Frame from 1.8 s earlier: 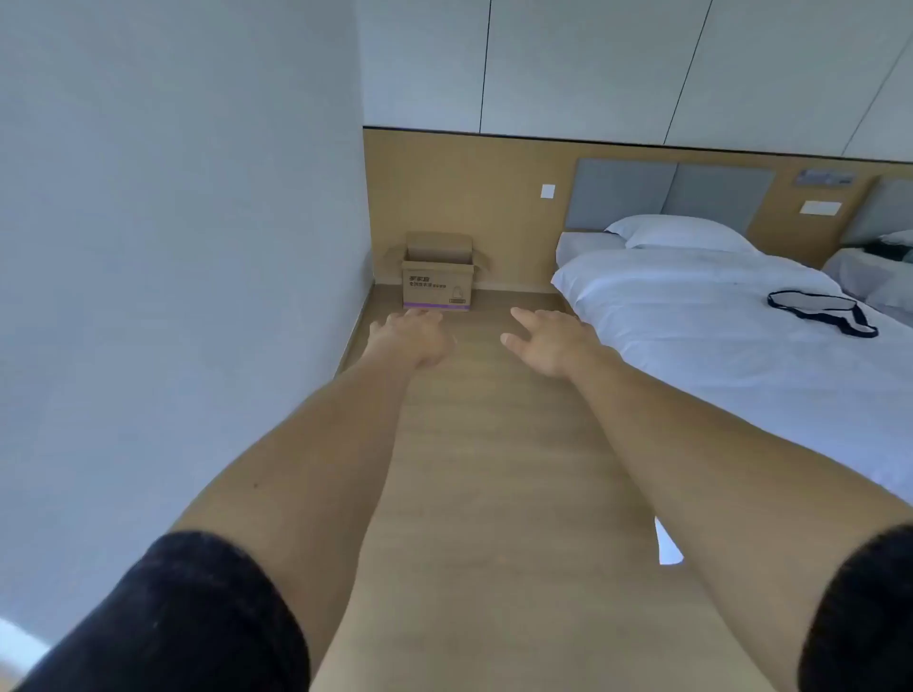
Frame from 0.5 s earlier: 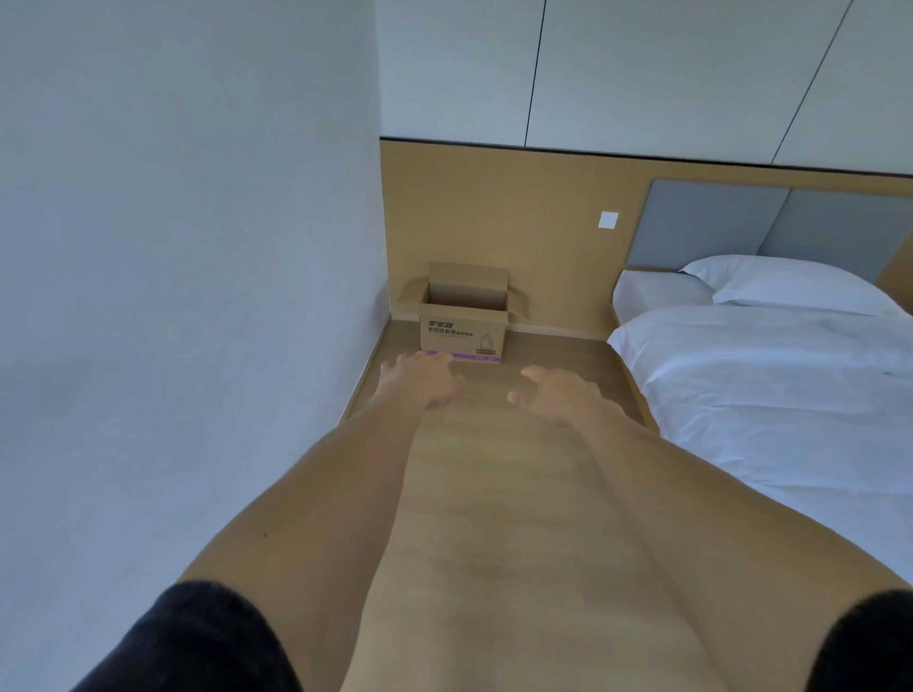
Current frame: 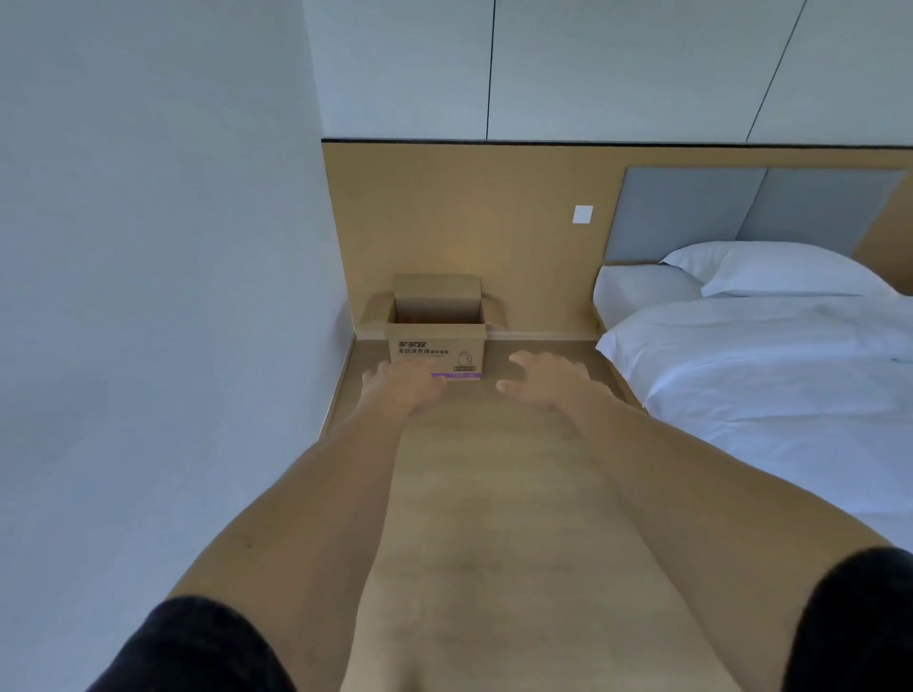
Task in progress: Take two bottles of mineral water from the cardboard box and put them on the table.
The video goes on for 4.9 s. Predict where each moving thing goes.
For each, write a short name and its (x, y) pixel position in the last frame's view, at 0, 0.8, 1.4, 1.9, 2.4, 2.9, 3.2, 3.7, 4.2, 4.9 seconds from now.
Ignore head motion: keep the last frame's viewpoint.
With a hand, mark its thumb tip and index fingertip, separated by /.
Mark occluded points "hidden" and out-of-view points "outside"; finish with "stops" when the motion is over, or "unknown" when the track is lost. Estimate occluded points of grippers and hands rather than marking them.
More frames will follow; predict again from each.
clear water bottle with white cap and red-white label: hidden hidden hidden hidden (433, 339) (433, 339) (433, 339) (433, 339) (434, 341) (432, 304)
clear water bottle with white cap and red-white label: hidden hidden hidden (449, 338) (449, 338) (449, 338) (449, 338) (449, 338) (448, 339) (444, 303)
left hand: (432, 378)/(429, 367) (402, 287)/(399, 284) (425, 242)/(418, 244) (425, 238)/(422, 237) (429, 241)/(426, 242) (434, 259)/(430, 260) (432, 287)/(429, 287) (432, 329)/(433, 325) (430, 342)/(434, 339) (434, 303)/(433, 302)
right hand: (499, 381)/(515, 363) (440, 280)/(450, 275) (446, 244)/(455, 240) (446, 235)/(452, 231) (443, 243)/(449, 242) (448, 262)/(452, 264) (448, 288)/(451, 290) (447, 330)/(452, 324) (450, 341)/(451, 335) (444, 301)/(446, 300)

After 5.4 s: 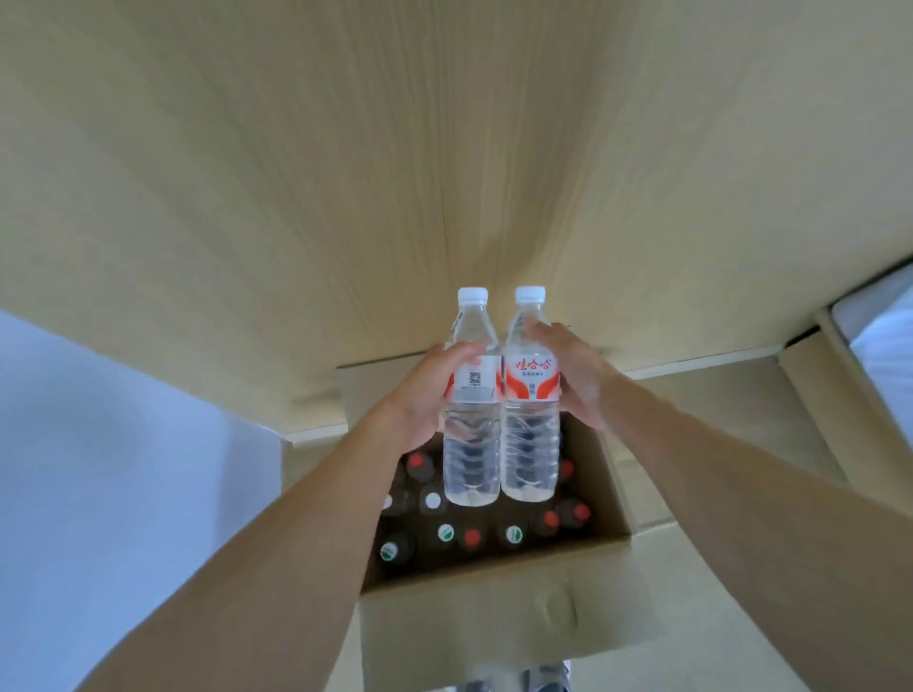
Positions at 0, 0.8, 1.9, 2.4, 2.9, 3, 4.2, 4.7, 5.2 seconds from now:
clear water bottle with white cap and red-white label: (472, 399) (673, 272) hidden hidden hidden hidden hidden hidden hidden
clear water bottle with white cap and red-white label: (529, 397) (780, 316) hidden hidden hidden hidden hidden hidden hidden
left hand: (490, 350)/(487, 358) (776, 163)/(698, 195) unknown
right hand: (521, 322)/(516, 338) (791, 229)/(734, 242) unknown

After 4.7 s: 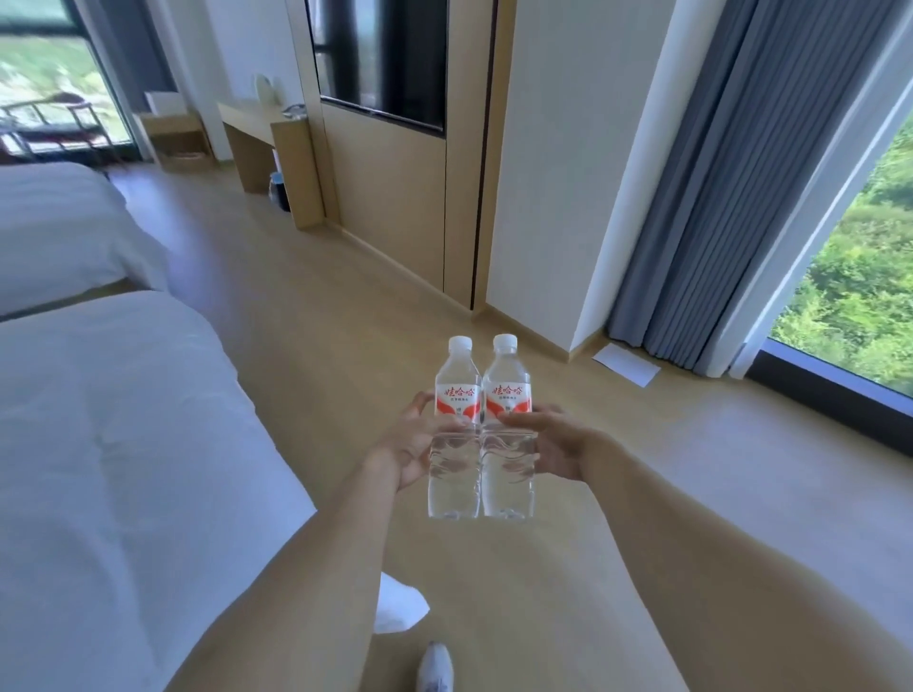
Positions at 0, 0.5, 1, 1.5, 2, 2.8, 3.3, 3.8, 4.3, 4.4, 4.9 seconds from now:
clear water bottle with white cap and red-white label: (455, 429) (420, 291) (397, 238) (365, 202) (309, 170) (271, 136) (245, 131) (215, 118) (198, 112) stops
clear water bottle with white cap and red-white label: (506, 429) (456, 292) (423, 237) (385, 200) (329, 168) (286, 133) (259, 128) (229, 116) (211, 111) stops
left hand: (476, 427)/(459, 403) (431, 284)/(422, 276) (408, 229)/(396, 228) (374, 196)/(358, 191) (315, 165)/(305, 161) (274, 130)/(265, 130) (248, 124)/(240, 126) (218, 111)/(213, 115) (201, 106)/(196, 109) stops
right hand: (497, 427)/(492, 421) (449, 286)/(447, 289) (417, 232)/(414, 237) (379, 195)/(375, 200) (322, 162)/(320, 167) (281, 128)/(280, 133) (254, 123)/(254, 128) (223, 111)/(225, 117) (206, 106)/(206, 112) stops

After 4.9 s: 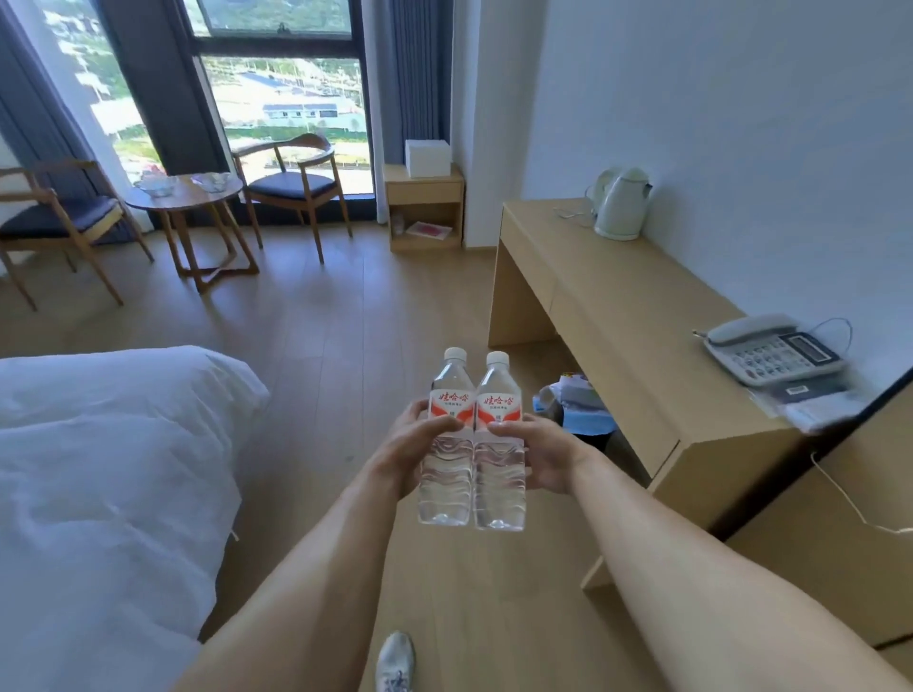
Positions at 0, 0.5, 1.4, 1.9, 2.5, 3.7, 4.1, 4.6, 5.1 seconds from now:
clear water bottle with white cap and red-white label: (449, 438) (483, 317) (567, 243) (625, 238) (661, 236) (673, 234) stops
clear water bottle with white cap and red-white label: (499, 444) (518, 320) (592, 243) (641, 239) (677, 235) (678, 229) (679, 230) stops
left hand: (467, 428)/(450, 405) (488, 289)/(484, 282) (574, 217)/(573, 214) (622, 209)/(631, 206) (645, 213)/(664, 204) (665, 208)/(682, 193) (667, 208)/(684, 191) (677, 195)/(683, 192) (678, 196)/(682, 193)
right hand: (485, 431)/(487, 423) (503, 295)/(505, 298) (586, 222)/(587, 225) (629, 214)/(638, 221) (657, 220)/(682, 216) (671, 215)/(692, 205) (677, 215)/(693, 206) (682, 215)/(699, 206) (682, 214)/(700, 203)

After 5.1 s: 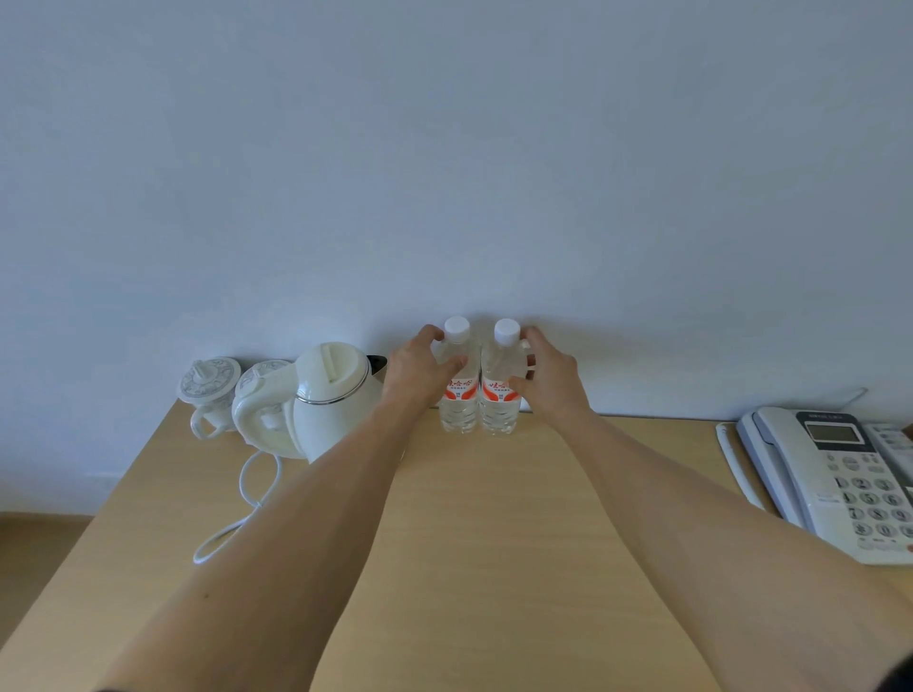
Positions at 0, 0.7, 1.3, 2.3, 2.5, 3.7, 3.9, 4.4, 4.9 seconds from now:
left hand: (461, 352)/(441, 334) (464, 356)/(441, 335) (461, 284)/(447, 270) outside outside unknown
right hand: (511, 380)/(514, 342) (505, 379)/(511, 339) (544, 337)/(554, 307) outside outside unknown

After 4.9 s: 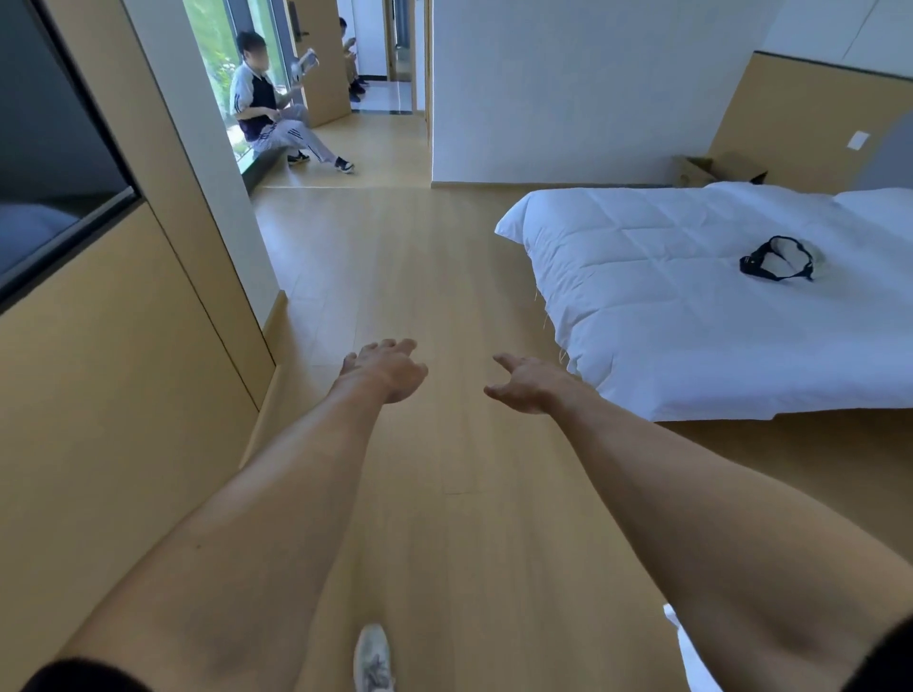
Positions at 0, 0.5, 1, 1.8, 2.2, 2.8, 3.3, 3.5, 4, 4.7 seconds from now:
left hand: (418, 362)/(410, 340) (407, 249)/(407, 240) (412, 206)/(412, 201) (422, 149)/(421, 147) (419, 128)/(420, 127) (433, 111)/(433, 110) (450, 104)/(451, 104) (457, 101)/(459, 101) (473, 91)/(478, 91) (518, 89)/(522, 90)
right hand: (487, 385)/(496, 352) (454, 269)/(462, 254) (446, 218)/(454, 211) (443, 154)/(450, 151) (436, 135)/(443, 133) (445, 120)/(451, 120) (462, 109)/(467, 110) (466, 105)/(472, 106) (479, 95)/(486, 97) (523, 91)/(530, 94)

